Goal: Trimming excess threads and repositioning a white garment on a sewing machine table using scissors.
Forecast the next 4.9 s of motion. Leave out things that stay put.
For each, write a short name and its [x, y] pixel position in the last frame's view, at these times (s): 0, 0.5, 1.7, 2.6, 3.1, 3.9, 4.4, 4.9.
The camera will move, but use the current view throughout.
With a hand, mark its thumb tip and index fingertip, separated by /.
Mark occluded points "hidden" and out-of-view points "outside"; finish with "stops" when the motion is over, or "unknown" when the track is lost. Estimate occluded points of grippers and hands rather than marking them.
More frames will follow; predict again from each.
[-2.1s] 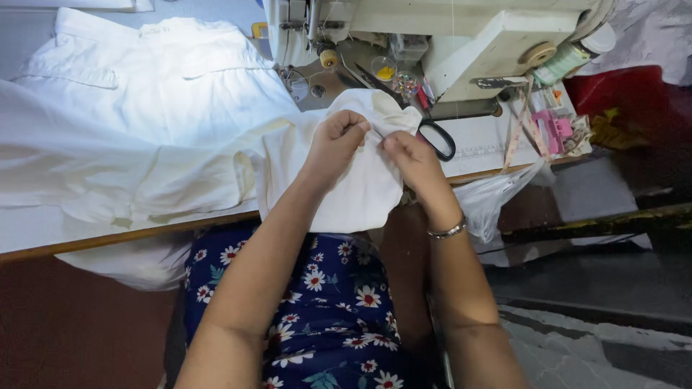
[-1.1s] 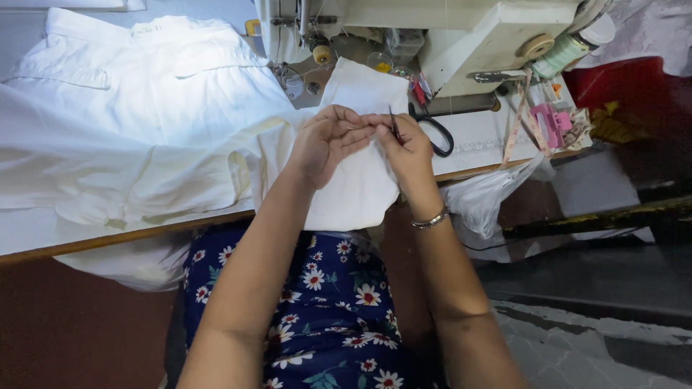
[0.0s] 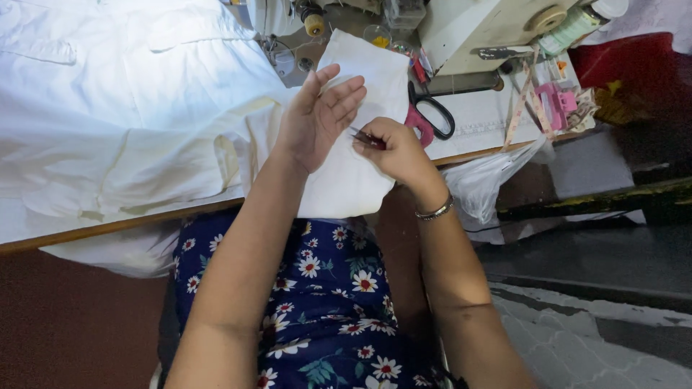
white garment: [168, 124] [168, 124] [168, 124] [168, 124] [168, 124] [182, 123] [127, 148] [164, 240]
small red thread snips: [368, 138] [356, 153] [536, 153] [590, 159] [454, 110] stops
left hand: [314, 72]/[340, 68] [291, 69]/[329, 64] [306, 67]/[338, 64] [302, 68]/[330, 65] [347, 123]/[347, 102] [47, 222]/[53, 213] outside unknown
right hand: [355, 145]/[367, 146] [355, 160]/[363, 156] [510, 158]/[515, 158] [578, 157]/[588, 150] [464, 111]/[472, 94] [294, 192]/[290, 177] [406, 240]/[403, 228] [428, 259]/[421, 244]

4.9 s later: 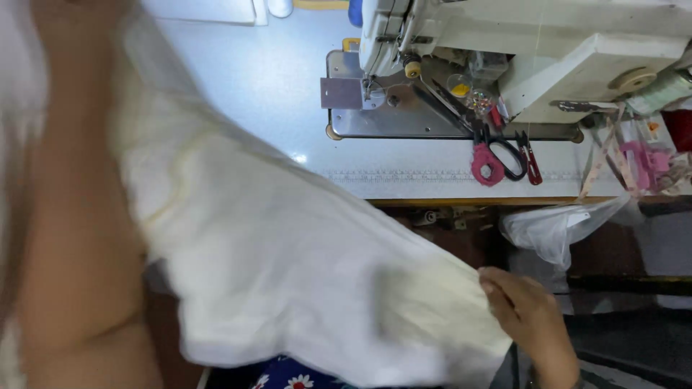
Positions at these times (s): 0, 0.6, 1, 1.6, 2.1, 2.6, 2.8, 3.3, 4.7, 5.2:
white garment: [243, 232] [281, 187] [282, 177] [284, 170] [282, 161] [289, 157] [284, 157] [282, 149] stops
small red thread snips: [530, 159] [530, 159] [530, 159] [530, 159] [530, 159] [530, 159] [525, 151] [457, 130] [371, 125] [370, 125]
right hand: [486, 292]/[481, 276] [464, 273]/[461, 263] [338, 152]/[323, 136] [334, 155]/[331, 123] [332, 162]/[335, 138] [530, 155]/[532, 146] [530, 160]/[534, 150] [466, 135]/[461, 119] [358, 122]/[356, 110] [359, 122]/[357, 111]

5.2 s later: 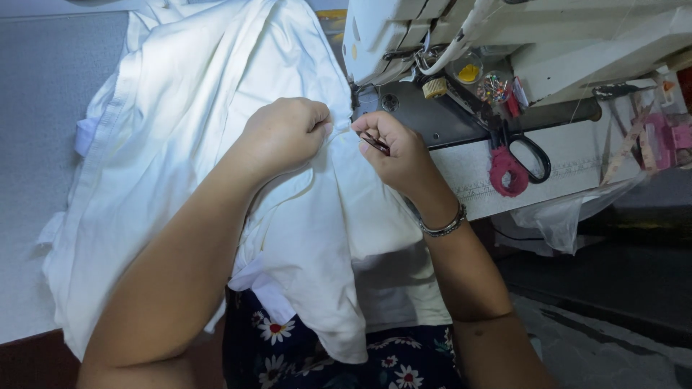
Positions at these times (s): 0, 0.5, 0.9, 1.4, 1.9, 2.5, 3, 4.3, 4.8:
white garment: [265, 192] [266, 190] [267, 189] [272, 186] [271, 174] [259, 185] [250, 193] [260, 204] [261, 199]
small red thread snips: [373, 142] [393, 128] [425, 124] [442, 140] stops
left hand: [321, 128]/[326, 132] [333, 152]/[328, 134] [336, 129]/[330, 118] [341, 115]/[344, 88] [321, 82]/[317, 53] [147, 266]/[129, 259] [198, 199]/[174, 159] [301, 151]/[304, 141] [312, 154]/[303, 147]
right hand: [362, 145]/[356, 130] [382, 130]/[387, 118] [425, 133]/[433, 114] [356, 189]/[348, 154] [362, 188]/[359, 150] [339, 182]/[347, 147] [346, 209]/[342, 168] [352, 160]/[346, 150] [357, 137]/[354, 145]

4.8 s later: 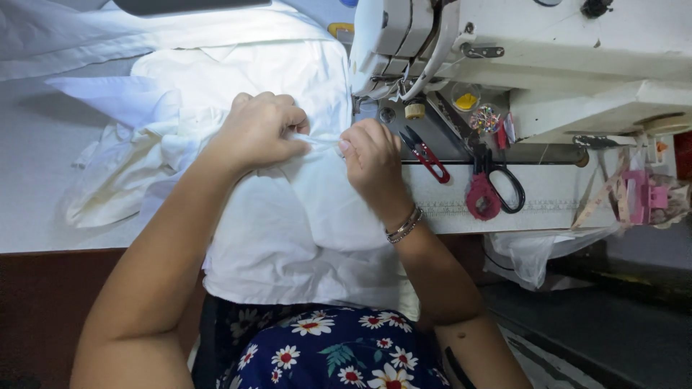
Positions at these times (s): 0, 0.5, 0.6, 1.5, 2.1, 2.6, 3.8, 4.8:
white garment: [251, 175] [253, 182] [254, 180] [269, 169] [259, 158] [256, 160] [263, 159] [264, 168]
left hand: [303, 145]/[297, 137] [315, 146]/[328, 124] [322, 138]/[332, 123] [301, 79]/[295, 84] [344, 114]/[334, 93] [325, 100]/[315, 94] [326, 115]/[327, 80] [321, 88]/[306, 55]
right hand: [343, 137]/[342, 144] [357, 137]/[351, 133] [357, 139]/[353, 133] [351, 186]/[342, 174] [353, 182]/[347, 163] [363, 176]/[362, 154] [361, 202]/[352, 179] [367, 254]/[359, 233]

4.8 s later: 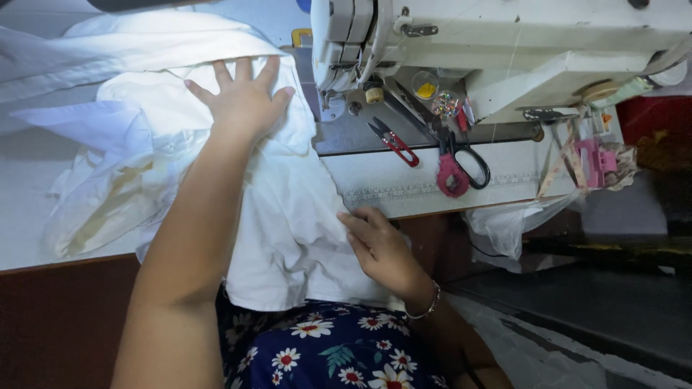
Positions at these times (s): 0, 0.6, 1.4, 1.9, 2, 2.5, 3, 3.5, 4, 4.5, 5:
white garment: [243, 162] [241, 162] [240, 173] [237, 169] [237, 169] [237, 169] [226, 179] [225, 169] [223, 168] [223, 171] [225, 174]
left hand: [290, 83]/[273, 56] [309, 92]/[284, 60] [295, 119]/[290, 105] [315, 162]/[311, 109] [315, 168]/[310, 107] [311, 167]/[307, 109] [347, 239]/[364, 220] [316, 233]/[326, 228] [306, 245]/[294, 243] [306, 209]/[297, 174] [308, 214]/[298, 180]
right hand: [349, 236]/[339, 216] [354, 256]/[340, 249] [427, 357]/[450, 353] [403, 305]/[412, 298] [397, 290]/[403, 283] [360, 231]/[352, 221] [310, 140]/[283, 131] [302, 136]/[275, 129] [303, 148]/[281, 140] [314, 175]/[308, 155] [310, 163]/[318, 165]

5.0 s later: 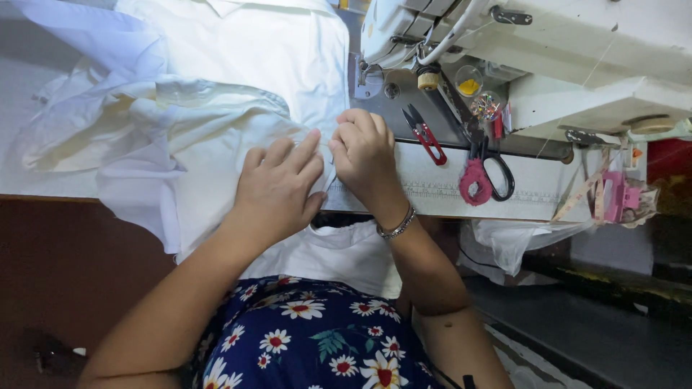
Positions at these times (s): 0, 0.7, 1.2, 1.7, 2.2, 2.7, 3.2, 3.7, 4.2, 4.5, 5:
white garment: [238, 135] [229, 136] [233, 134] [257, 135] [279, 119] [278, 119] [259, 126] [258, 129] [258, 127] [251, 119] [246, 119]
left hand: [321, 196]/[317, 158] [312, 190]/[316, 166] [323, 136]/[321, 130] [352, 88]/[349, 63] [352, 43]/[343, 29] [340, 39]/[335, 30] [288, 99]/[292, 90] [299, 124]/[297, 104] [321, 101]/[322, 98] [316, 106]/[320, 103] [316, 100]/[317, 108]
right hand: [331, 142]/[339, 146] [333, 142]/[340, 142] [354, 194]/[356, 175] [336, 200]/[334, 172] [354, 162]/[354, 137] [346, 124]/[354, 90] [344, 114]/[347, 97] [349, 104]/[355, 109] [456, 150]/[467, 133] [481, 180]/[488, 160] [479, 187]/[489, 179]

